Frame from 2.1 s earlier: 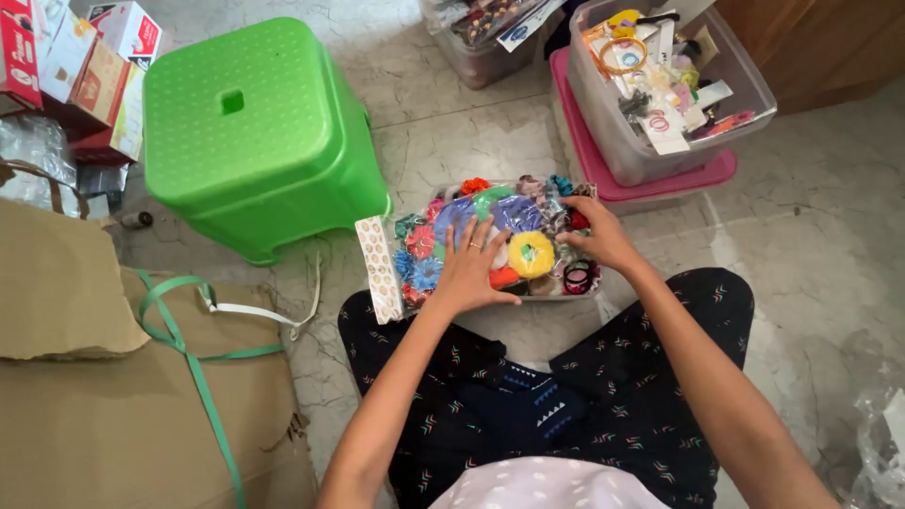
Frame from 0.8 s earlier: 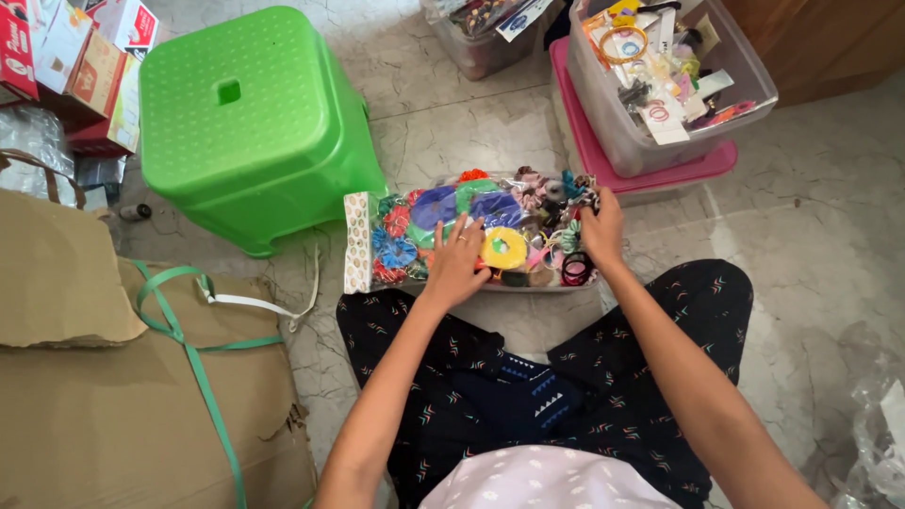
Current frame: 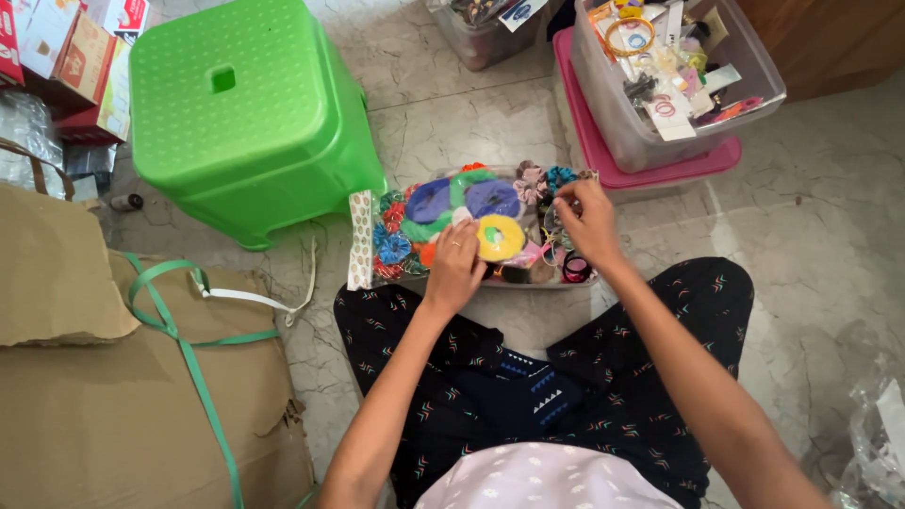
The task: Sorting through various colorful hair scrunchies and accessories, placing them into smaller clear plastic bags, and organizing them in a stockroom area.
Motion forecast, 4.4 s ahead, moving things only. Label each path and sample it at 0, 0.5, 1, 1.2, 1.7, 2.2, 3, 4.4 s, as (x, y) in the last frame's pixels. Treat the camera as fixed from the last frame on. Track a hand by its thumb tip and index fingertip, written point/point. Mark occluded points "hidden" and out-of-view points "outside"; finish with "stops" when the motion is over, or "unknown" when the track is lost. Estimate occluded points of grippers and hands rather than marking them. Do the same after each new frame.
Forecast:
clear plastic bag with patterned header: (444, 233) (456, 235) (503, 224) (502, 226) (491, 145) (466, 167) (457, 162) (415, 152)
orange fuzzy scrunchie: (428, 254) (446, 263) (512, 257) (511, 260) (514, 224) (507, 238) (502, 238) (492, 312)
yellow fuzzy scrunchie: (498, 238) (516, 240) (566, 238) (565, 245) (544, 233) (551, 228) (543, 211) hidden
white fuzzy scrunchie: (461, 216) (473, 228) (523, 229) (524, 234) (523, 226) (522, 217) hidden (519, 225)
blue fuzzy scrunchie: (491, 198) (505, 197) (558, 192) (557, 199) hidden hidden hidden (559, 220)
blue fuzzy scrunchie: (428, 199) (442, 206) (495, 196) (494, 200) (530, 142) (510, 167) (518, 164) hidden
green fuzzy scrunchie: (423, 226) (438, 235) (489, 224) (488, 229) (491, 215) (494, 199) (500, 194) (536, 228)
blue satin scrunchie: (393, 247) (407, 256) (454, 240) (454, 245) (495, 169) (444, 188) (457, 195) (368, 174)
blue satin scrunchie: (387, 241) (391, 242) (438, 226) (437, 230) (480, 115) (424, 141) (440, 155) (340, 136)
left hand: (481, 259)/(478, 230) (505, 269)/(498, 257) (396, 236)/(373, 239) (413, 240)/(405, 249) (421, 119)/(440, 99) (357, 158)/(372, 137) (430, 192)/(438, 173) (329, 177)/(349, 153)
right hand: (557, 201)/(562, 194) (523, 222)/(517, 197) (596, 206)/(581, 186) (607, 198)/(580, 196) (594, 192)/(552, 186) (578, 196)/(551, 183) (542, 187)/(530, 187) (569, 218)/(561, 185)

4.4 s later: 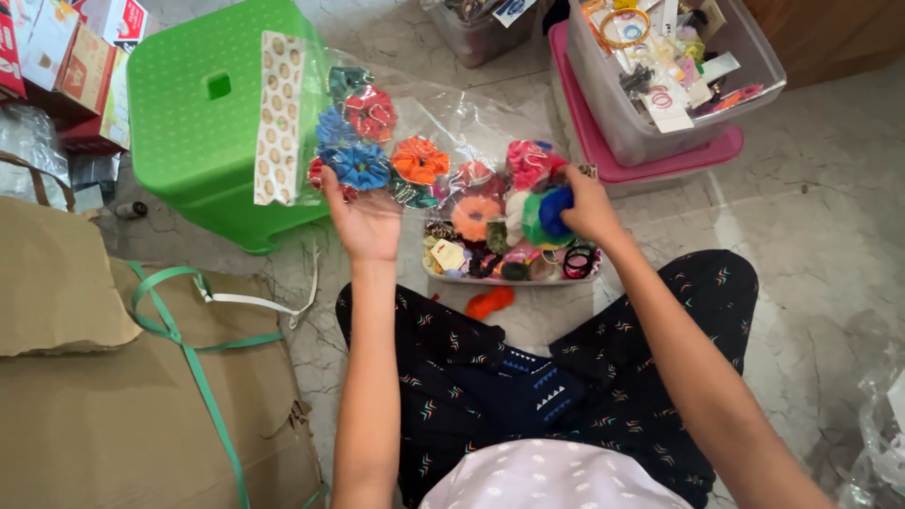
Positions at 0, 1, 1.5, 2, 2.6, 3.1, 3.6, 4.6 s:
clear plastic bag with patterned header: (410, 144) (468, 106) (369, 102) (444, 95) (447, 105) (406, 165) (361, 299) (365, 318)
white fuzzy scrunchie: (516, 215) (487, 213) (487, 213) (487, 213) (487, 213) (487, 213) (487, 213) (474, 205)
blue fuzzy scrunchie: (557, 209) (533, 154) stops
blue satin scrunchie: (362, 165) (528, 211) (545, 281) stops
blue satin scrunchie: (335, 130) (527, 187) hidden hidden hidden hidden hidden (548, 266)
pink satin scrunchie: (530, 163) (479, 175) stops
left hand: (325, 171)/(344, 147) (403, 98)/(416, 67) (261, 140)/(280, 100) (322, 131)/(361, 94) (355, 128)/(368, 75) (289, 186)/(313, 160) (290, 243)/(309, 248) (515, 248)/(503, 213)
right hand: (567, 207)/(557, 174) (579, 180)/(562, 153) (517, 227)/(523, 196) (588, 146)/(568, 136) (574, 156)/(543, 160) (534, 171)/(544, 170) (512, 222)/(511, 199) (548, 210)/(547, 195)

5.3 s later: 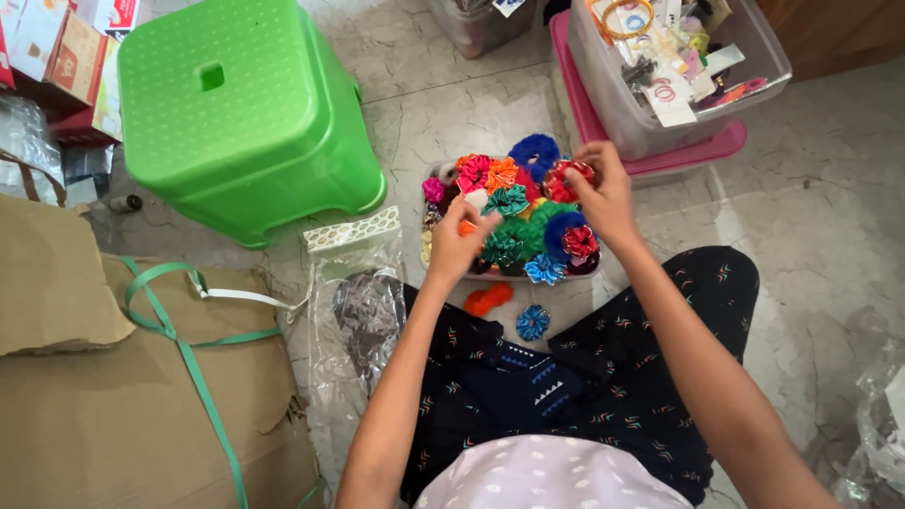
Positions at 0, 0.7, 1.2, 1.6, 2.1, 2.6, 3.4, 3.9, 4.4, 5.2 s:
bunch of satin scrunchies: (468, 226) (466, 220) (517, 212) (503, 219) (495, 243) (501, 245) (499, 242) (518, 199) (546, 204) (555, 193)
orange satin scrunchie: (501, 173) (501, 173) (501, 173) (501, 173) (512, 183) (477, 177) (565, 153) (532, 212) (538, 215) (549, 199)
left hand: (493, 214)/(475, 217) (487, 215)/(483, 212) (497, 191)/(509, 190) (509, 210)/(507, 201) (495, 233)/(499, 232) (502, 239)/(504, 234) (498, 237)/(501, 230) (517, 177)/(520, 173) (528, 175)/(515, 170) (478, 177)/(477, 165)
right hand: (569, 170)/(579, 154) (556, 186)/(551, 158) (527, 208)/(523, 174) (513, 209)/(519, 188) (515, 187)/(512, 169) (494, 174)/(494, 170) (569, 154)/(565, 147) (531, 220)/(513, 165) (539, 210)/(536, 178) (550, 194)/(545, 179)

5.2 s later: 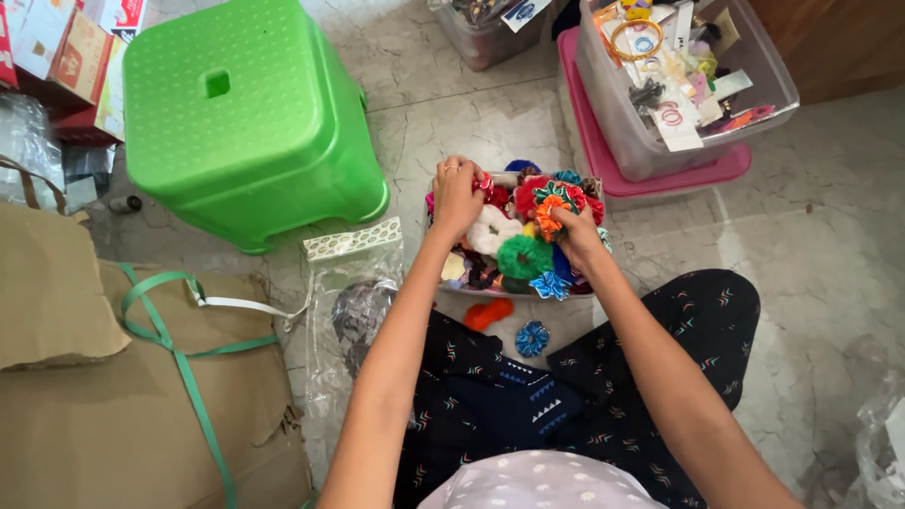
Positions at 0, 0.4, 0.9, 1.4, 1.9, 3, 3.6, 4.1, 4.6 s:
blue satin scrunchie: (532, 338) (532, 338) (532, 338) (532, 338) (532, 338) (532, 338) (543, 333) (543, 302) (503, 211)
blue satin scrunchie: (550, 286) (550, 286) (550, 286) (550, 286) (550, 286) (529, 199) (532, 203) (550, 202) hidden
bunch of satin scrunchies: (557, 206) (568, 195) (600, 174) (615, 174) (549, 196) (559, 204) (558, 214) (584, 215) (527, 219)
pink satin scrunchie: (481, 182) (509, 175) (576, 171) (588, 173) hidden hidden hidden hidden hidden
red satin scrunchie: (586, 259) (586, 259) (586, 259) (543, 194) (543, 170) hidden hidden hidden hidden
left hand: (481, 190)/(480, 178) (505, 168)/(487, 161) (574, 261)/(572, 235) (548, 207)/(545, 202) (520, 190)/(515, 177) (524, 206)/(522, 203) (551, 333)/(545, 310) (546, 286)/(538, 284) (480, 185)/(493, 197)
right hand: (552, 208)/(548, 193) (577, 197)/(565, 146) (617, 166)/(593, 161) (641, 160)/(601, 140) (557, 195)/(536, 195) (580, 201)/(552, 201) (575, 210)/(552, 213) (606, 210)/(580, 208) (534, 228)/(535, 187)

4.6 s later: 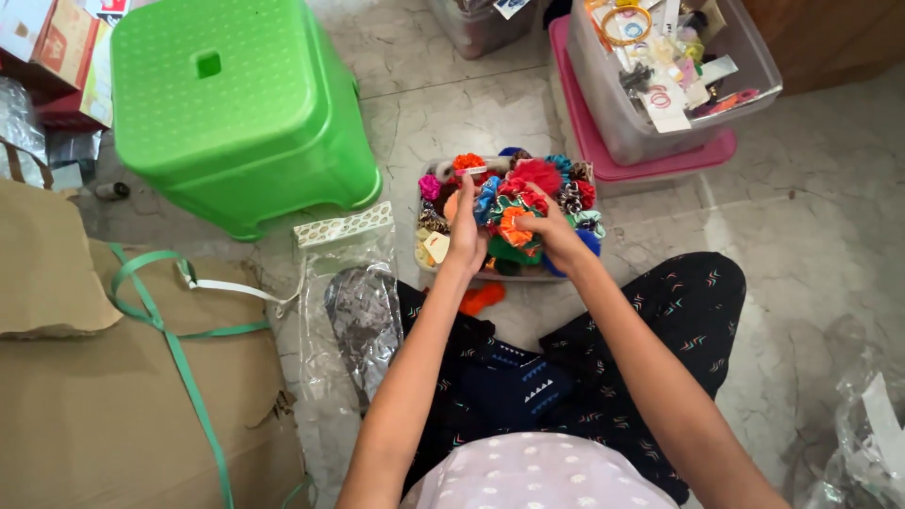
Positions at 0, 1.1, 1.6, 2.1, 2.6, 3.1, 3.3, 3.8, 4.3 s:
clear plastic bag with patterned header: (351, 311) (349, 314) (363, 209) (476, 227) (491, 225) (485, 212) (478, 197) (514, 132) (508, 183)
blue satin scrunchie: hidden (507, 199) (509, 198) (581, 165) (534, 191) (539, 181) (564, 149) (575, 119) (505, 173)
bunch of satin scrunchies: (512, 212) (530, 214) (533, 213) (603, 188) (564, 206) (566, 200) (591, 175) (613, 143) (537, 186)
left hand: (465, 178)/(478, 191) (404, 290)/(383, 258) (376, 206)/(352, 178) (562, 232)/(542, 195) (469, 334)/(487, 247) (458, 302)/(493, 266) (462, 254)/(467, 235) (464, 194)/(443, 185) (439, 255)/(423, 261)
right hand: (518, 221)/(519, 181) (544, 202)/(522, 197) (548, 199)/(525, 194) (624, 186)/(587, 163) (576, 204)/(551, 180) (580, 195)/(558, 181) (617, 165)/(581, 151) (640, 125)/(594, 101) (552, 181)/(531, 171)

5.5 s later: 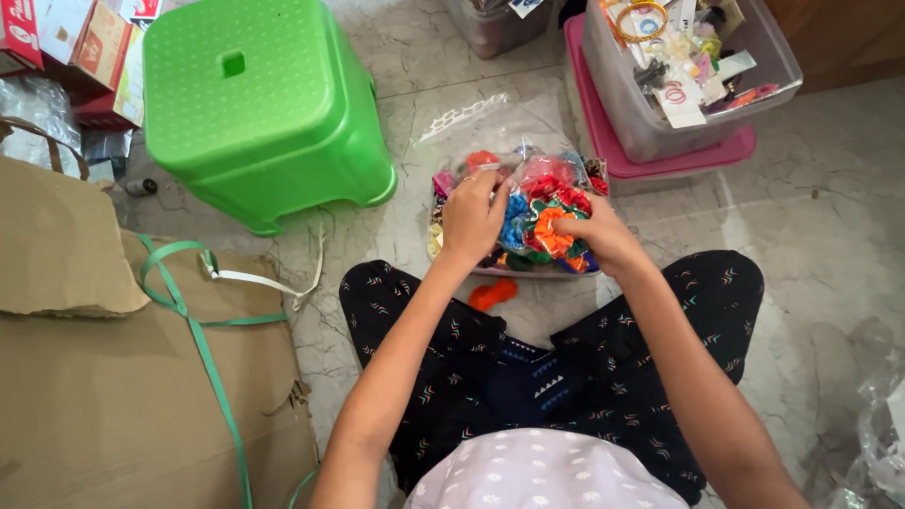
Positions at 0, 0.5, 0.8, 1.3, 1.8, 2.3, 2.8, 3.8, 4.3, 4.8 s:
clear plastic bag with patterned header: (492, 163) (488, 161) (470, 157) (466, 168) (477, 158) (479, 163) (478, 171) (510, 201) (506, 211) (517, 212)
blue satin scrunchie: (515, 221) hidden hidden hidden (484, 173) (484, 162) (471, 164) (482, 154) (475, 162) (491, 159)
bunch of satin scrunchies: (549, 222) (542, 214) (534, 228) (526, 211) (513, 200) (512, 181) (498, 179) (505, 176) (501, 180) (515, 180)
left hand: (509, 183)/(500, 186) (511, 182)/(504, 181) (520, 195)/(514, 190) (520, 209)/(515, 202) (499, 206)/(492, 196) (510, 219)/(500, 203) (495, 219)/(485, 222) (499, 258)/(488, 251) (505, 269)/(495, 257) (496, 250)/(484, 248)
right hand: (555, 224)/(549, 199) (562, 207)/(544, 186) (538, 224)/(543, 187) (518, 210)/(541, 165) (519, 220)/(546, 160) (523, 193)/(544, 179) (503, 208)/(521, 161) (497, 231)/(499, 185) (494, 219)/(483, 185) (509, 231)/(509, 189)

